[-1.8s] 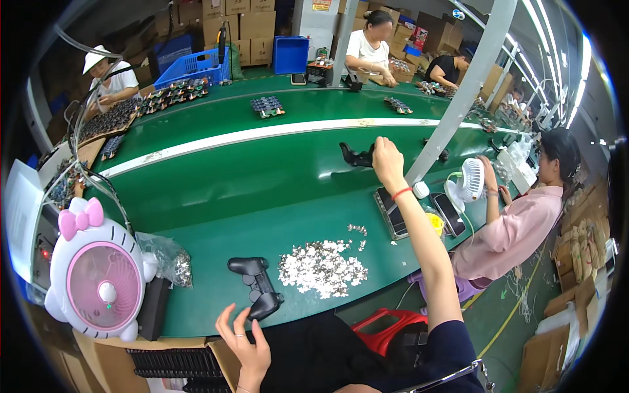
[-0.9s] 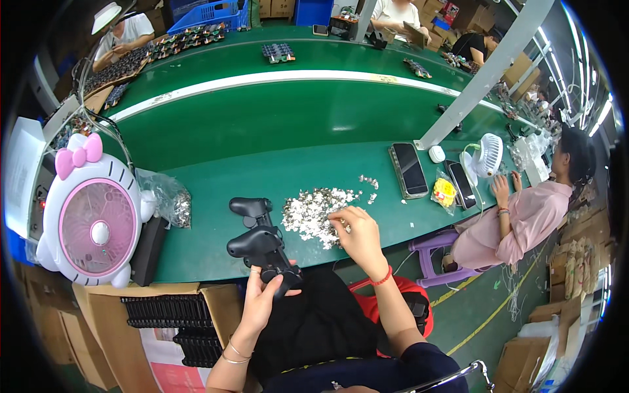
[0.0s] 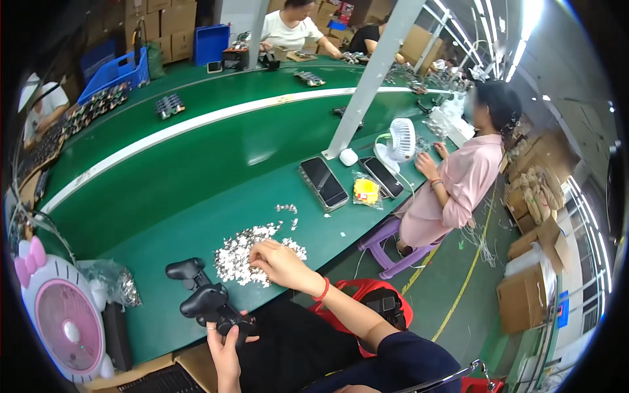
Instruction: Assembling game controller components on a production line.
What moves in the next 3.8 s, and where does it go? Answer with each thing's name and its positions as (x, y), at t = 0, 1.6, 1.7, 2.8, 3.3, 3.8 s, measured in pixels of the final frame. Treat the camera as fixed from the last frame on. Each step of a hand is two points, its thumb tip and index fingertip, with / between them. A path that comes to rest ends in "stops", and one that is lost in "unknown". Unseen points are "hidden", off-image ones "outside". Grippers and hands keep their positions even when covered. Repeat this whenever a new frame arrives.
black game controller shell: (220, 312) (235, 339) (235, 339) (190, 287) (188, 287) (194, 285)
left hand: (235, 327)/(217, 302) (251, 334)/(238, 312) (252, 334)/(239, 313) (208, 328)/(181, 317) (222, 318)/(196, 299) (218, 319)/(195, 301)
right hand: (256, 263)/(257, 260) (262, 325)/(255, 319) (262, 326)/(255, 319) (216, 277)/(225, 277) (205, 279)/(216, 268) (204, 280)/(215, 268)

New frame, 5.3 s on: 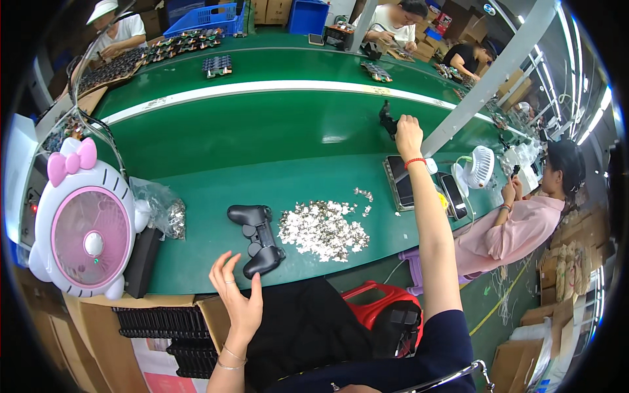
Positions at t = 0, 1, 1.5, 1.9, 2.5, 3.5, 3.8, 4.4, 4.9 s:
black game controller shell: (390, 123) (252, 255) (253, 253) (265, 265) (270, 267) (284, 294) (287, 297) (286, 295) (255, 238)
left hand: (256, 277)/(239, 256) (264, 285)/(235, 254) (265, 284)/(242, 255) (280, 292)/(266, 268) (281, 292)/(272, 278) (295, 299)/(279, 273) (297, 302)/(282, 276) (294, 299)/(282, 275) (253, 283)/(228, 261)
right hand: (404, 127)/(404, 123) (317, 255)/(320, 250) (314, 252)/(315, 249) (297, 283)/(294, 281) (296, 286)/(290, 279) (302, 294)/(299, 286) (301, 295)/(303, 288) (302, 289)/(299, 276) (267, 236)/(277, 240)

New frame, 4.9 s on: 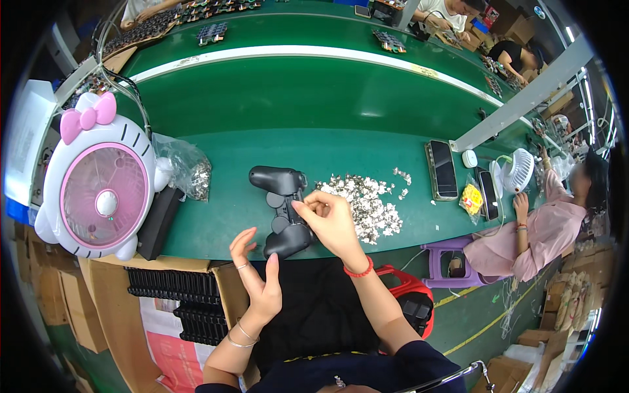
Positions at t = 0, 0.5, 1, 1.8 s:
black game controller shell: (287, 210) (288, 206) (283, 210) (296, 239)
left hand: (273, 255)/(250, 230) (288, 247)/(267, 218) (286, 251)/(263, 219) (286, 262)/(275, 224)
right hand: (295, 206)/(304, 211) (291, 204)/(314, 189) (286, 225)/(304, 201) (307, 270)/(298, 239)

